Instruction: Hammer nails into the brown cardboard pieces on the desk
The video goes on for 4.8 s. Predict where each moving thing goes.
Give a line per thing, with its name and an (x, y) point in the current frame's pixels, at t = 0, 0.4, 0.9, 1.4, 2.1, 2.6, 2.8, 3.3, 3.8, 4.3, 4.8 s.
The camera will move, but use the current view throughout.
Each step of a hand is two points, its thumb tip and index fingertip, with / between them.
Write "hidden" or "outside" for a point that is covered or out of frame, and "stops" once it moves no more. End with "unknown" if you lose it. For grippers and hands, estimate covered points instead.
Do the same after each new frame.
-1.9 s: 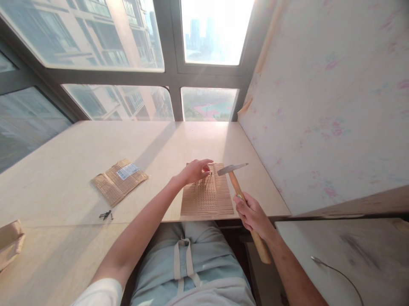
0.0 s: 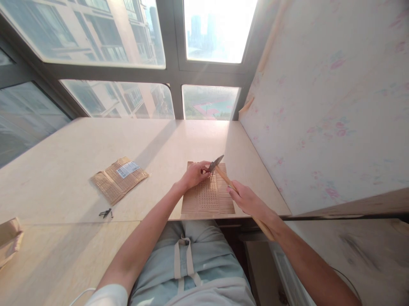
wooden-handled hammer: (234, 189) (234, 188) (233, 188) (233, 188) (235, 187) (239, 189) (243, 189) (239, 196) (233, 197) (235, 199) (239, 197)
small dark nail: hidden hidden hidden hidden hidden hidden hidden hidden hidden (98, 218) (128, 187)
left hand: (210, 174)/(214, 166) (209, 174)/(213, 166) (210, 174)/(214, 167) (210, 175)/(212, 168) (210, 175)/(212, 168) (210, 174)/(212, 164) (208, 173)/(210, 161) (112, 208)/(108, 202) (100, 217)/(105, 217) (93, 218)/(99, 218) (129, 185)/(131, 185)
right hand: (229, 189)/(233, 194) (229, 189)/(233, 194) (229, 189)/(232, 194) (229, 189)/(233, 194) (230, 188)/(234, 193) (233, 189)/(238, 195) (234, 189)/(239, 195) (230, 196)/(237, 204) (226, 200)/(231, 205) (227, 202)/(233, 205) (231, 197)/(235, 204)

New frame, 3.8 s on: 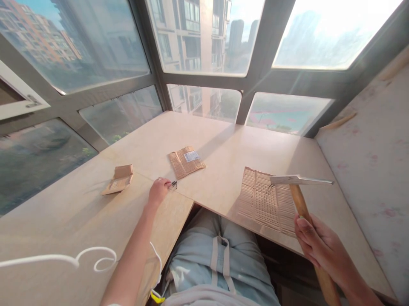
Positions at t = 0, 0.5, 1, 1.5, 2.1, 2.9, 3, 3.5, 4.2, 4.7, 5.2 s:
wooden-handled hammer: (306, 221) (307, 223) (313, 224) (326, 228) (321, 224) (319, 224) (319, 223) (314, 216) (303, 211) stops
small dark nail: hidden (169, 183) (200, 168) (270, 173) (270, 177) (270, 180) (270, 180) (270, 182) stops
left hand: (170, 183)/(172, 184) (167, 182)/(169, 183) (202, 167)/(201, 168) (261, 178)/(267, 176) (266, 179)/(274, 179) (269, 182)/(278, 179) (269, 182)/(277, 179) (269, 183)/(277, 176) (268, 183)/(274, 172) stops
right hand: (297, 219)/(298, 229) (298, 222)/(299, 229) (304, 219)/(303, 229) (315, 219)/(313, 229) (312, 216)/(311, 227) (310, 217)/(310, 227) (310, 217)/(310, 227) (301, 208)/(304, 220) (293, 204)/(296, 215) stops

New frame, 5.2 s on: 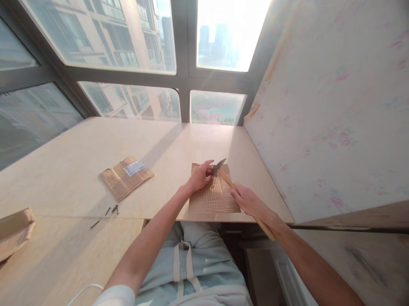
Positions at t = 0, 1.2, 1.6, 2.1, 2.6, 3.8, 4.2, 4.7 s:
wooden-handled hammer: (236, 190) (238, 190) (241, 190) (234, 191) (238, 191) (240, 188) (241, 190) (246, 190)
left hand: (211, 177)/(215, 163) (211, 177)/(219, 167) (211, 177)/(219, 170) (212, 176)/(212, 176) (211, 175)/(218, 165) (211, 174)/(218, 152) (213, 177)/(215, 158) (216, 175)/(216, 176)
right hand: (230, 189)/(234, 196) (231, 190)/(235, 197) (233, 188)/(236, 195) (226, 189)/(230, 196) (230, 188)/(234, 195) (232, 187)/(236, 193) (233, 188)/(238, 195) (238, 187)/(241, 194)

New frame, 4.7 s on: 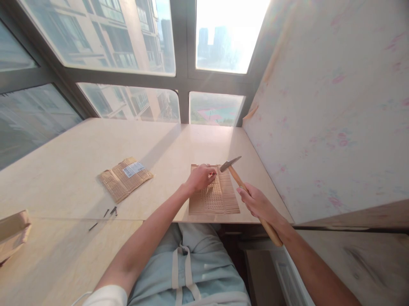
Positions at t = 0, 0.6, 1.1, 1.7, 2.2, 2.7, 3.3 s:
wooden-handled hammer: (246, 190) (243, 190) (237, 188) stops
right hand: (238, 188)/(241, 195) (235, 189)/(240, 196) (230, 187)/(235, 194) stops

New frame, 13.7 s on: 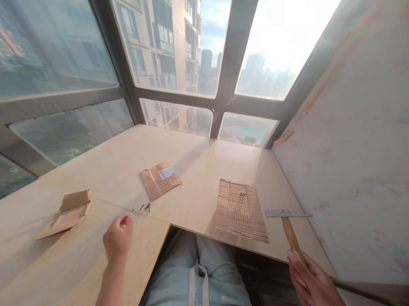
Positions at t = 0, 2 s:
wooden-handled hammer: (297, 253) (302, 277)
left hand: (132, 215)/(132, 216) (278, 265)/(274, 247)
right hand: (288, 252)/(294, 272) (290, 268)/(292, 281)

